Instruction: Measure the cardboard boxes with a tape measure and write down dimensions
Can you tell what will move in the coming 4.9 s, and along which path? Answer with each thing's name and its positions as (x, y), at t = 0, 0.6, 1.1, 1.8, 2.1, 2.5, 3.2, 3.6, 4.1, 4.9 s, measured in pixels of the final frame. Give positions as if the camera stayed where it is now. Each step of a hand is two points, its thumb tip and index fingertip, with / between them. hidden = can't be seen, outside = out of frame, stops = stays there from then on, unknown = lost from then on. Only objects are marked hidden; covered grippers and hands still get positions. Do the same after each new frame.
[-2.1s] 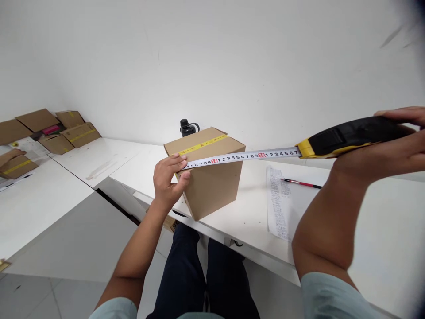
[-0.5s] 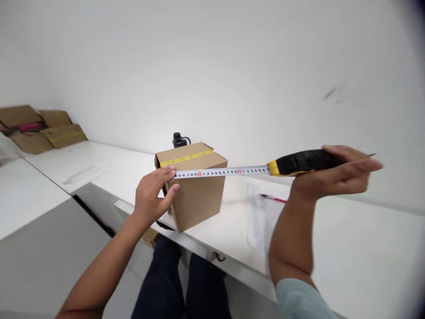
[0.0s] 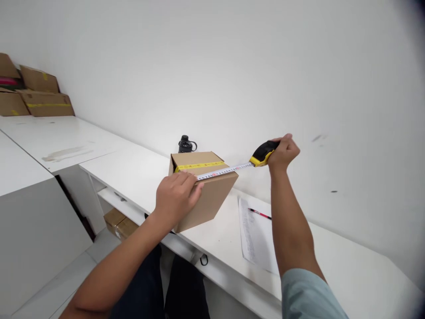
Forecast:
yellow and black tape measure: (264, 153) (249, 157) (243, 161) (242, 161) (242, 161) (237, 160) (247, 174) (238, 217) (224, 197) (225, 197)
left hand: (198, 182)/(196, 181) (197, 183)/(199, 182) (197, 184)/(199, 182) (198, 186)/(199, 182) (199, 185)/(198, 182) (192, 177)/(191, 176) (179, 179)/(157, 149) (240, 232)/(230, 211) (228, 200)/(219, 197) (228, 201)/(220, 198)
right hand: (294, 133)/(272, 144) (273, 135)/(256, 146) (267, 138)/(252, 149) (258, 139)/(247, 150) (258, 140)/(248, 151) (256, 138)/(247, 149) (284, 172)/(261, 173) (263, 217)/(242, 210) (260, 213)/(257, 209) (260, 208)/(268, 216)

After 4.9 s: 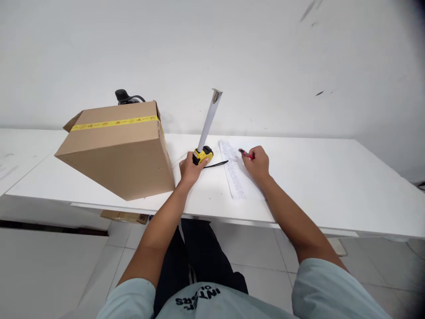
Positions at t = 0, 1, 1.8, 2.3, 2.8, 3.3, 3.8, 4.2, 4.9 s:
red and black pen: (247, 154) (253, 154) (255, 154) (256, 155) (256, 153) (257, 153) (259, 153) (259, 153) (255, 154)
left hand: (207, 159)/(197, 160) (204, 159)/(195, 155) (202, 159)/(192, 140) (201, 158)/(191, 140) (200, 156)/(189, 142) (198, 158)/(190, 146) (200, 160)/(193, 147) (200, 155)/(193, 147) (193, 152)/(192, 148)
right hand: (241, 152)/(250, 156) (237, 153)/(239, 162) stops

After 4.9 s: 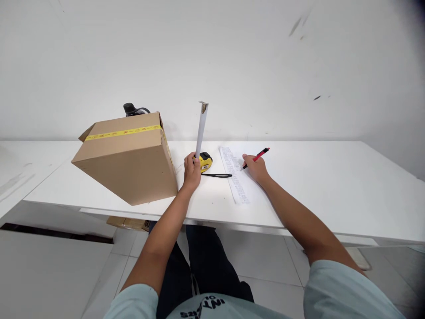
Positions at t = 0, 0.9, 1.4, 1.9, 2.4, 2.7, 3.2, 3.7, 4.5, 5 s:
yellow and black tape measure: (204, 161) (203, 162) (193, 162) (202, 161) (203, 162) (203, 162) (201, 165) (209, 157) (177, 193) (177, 196)
red and black pen: (256, 158) (257, 157) (258, 158) (250, 161) (238, 164) (237, 160) (237, 160) (244, 161) (231, 184) (231, 184)
left hand: (195, 157)/(195, 153) (192, 157)/(193, 153) (194, 160)/(184, 156) (205, 166)/(198, 155) (205, 170)/(198, 157) (203, 171)/(198, 158) (204, 172)/(198, 162) (216, 161)/(200, 157) (177, 206)/(173, 182) (183, 226)/(193, 185)
right hand: (243, 155)/(244, 166) (245, 154)/(245, 165) (246, 157)/(247, 167) (243, 158)/(242, 157) (247, 163)/(242, 159) (246, 160)/(244, 156) (245, 160)/(244, 156) (251, 163)/(251, 158) (169, 179)/(173, 142) unknown

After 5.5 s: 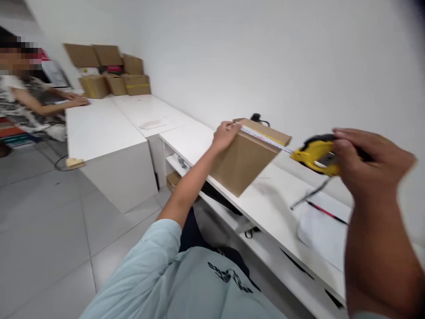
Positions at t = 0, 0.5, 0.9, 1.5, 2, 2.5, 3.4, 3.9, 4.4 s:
cardboard box with yellow tape: (247, 156) (247, 156) (247, 156) (247, 156) (247, 156) (247, 156) (281, 182) (284, 181) (287, 182)
yellow and black tape measure: (321, 155) (322, 153) (319, 150) (317, 150) (314, 148) (321, 147) outside (411, 195) (415, 195)
left hand: (244, 124)/(237, 125) (244, 122)/(239, 120) (238, 122)/(230, 120) (241, 119)/(235, 122) (244, 117)/(235, 117) (246, 116)/(237, 121) (274, 110)/(282, 125) (280, 149)/(294, 141) (277, 150)/(292, 145)
right hand: (357, 154)/(359, 147) (335, 141)/(329, 140) (332, 135)/(326, 134) (328, 135)/(321, 133) (327, 134)/(316, 132) (329, 126)/(326, 128) outside (414, 179)/(416, 171) outside/(413, 175)

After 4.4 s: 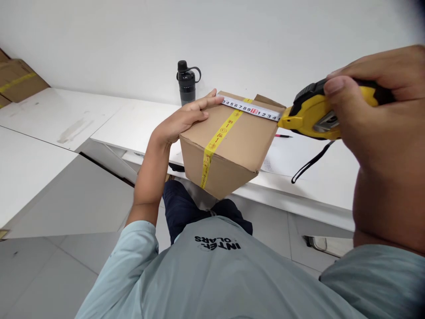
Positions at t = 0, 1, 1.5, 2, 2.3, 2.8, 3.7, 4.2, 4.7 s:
cardboard box with yellow tape: (228, 142) (226, 144) (222, 142) (193, 133) (205, 146) (210, 152) (216, 149) (220, 145) (215, 135)
yellow and black tape measure: (322, 111) (317, 114) (322, 122) (328, 130) (257, 135) (236, 140) (242, 142) (282, 145) (262, 145)
left hand: (206, 113)/(216, 100) (210, 115)/(222, 102) (200, 109)/(198, 90) (150, 126)/(154, 119) (159, 145)/(165, 146) (154, 150)/(171, 142) (208, 167)/(195, 144) (206, 166)/(193, 145) (202, 139)/(194, 127)

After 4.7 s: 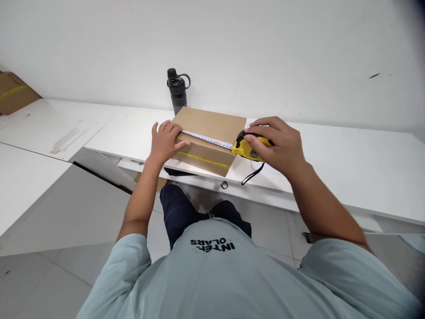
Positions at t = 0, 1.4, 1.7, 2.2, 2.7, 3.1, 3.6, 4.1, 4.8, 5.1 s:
cardboard box with yellow tape: (207, 139) (192, 129) stops
yellow and black tape measure: (251, 146) (226, 134) (226, 136) stops
red and black pen: hidden (263, 130) (271, 118) (282, 133) (278, 133) (280, 133) (279, 134) (280, 133) stops
left hand: (194, 143)/(186, 132) (208, 145)/(210, 139) (208, 145)/(210, 139) (206, 142)/(207, 140) stops
right hand: (247, 135)/(244, 134) (266, 136)/(271, 133) (268, 125)/(270, 126) (265, 126)/(261, 135) (259, 132)/(261, 141) (260, 133)/(262, 141) (260, 133)/(264, 141) (261, 133)/(263, 141) (262, 133)/(269, 140) (264, 133)/(268, 140)

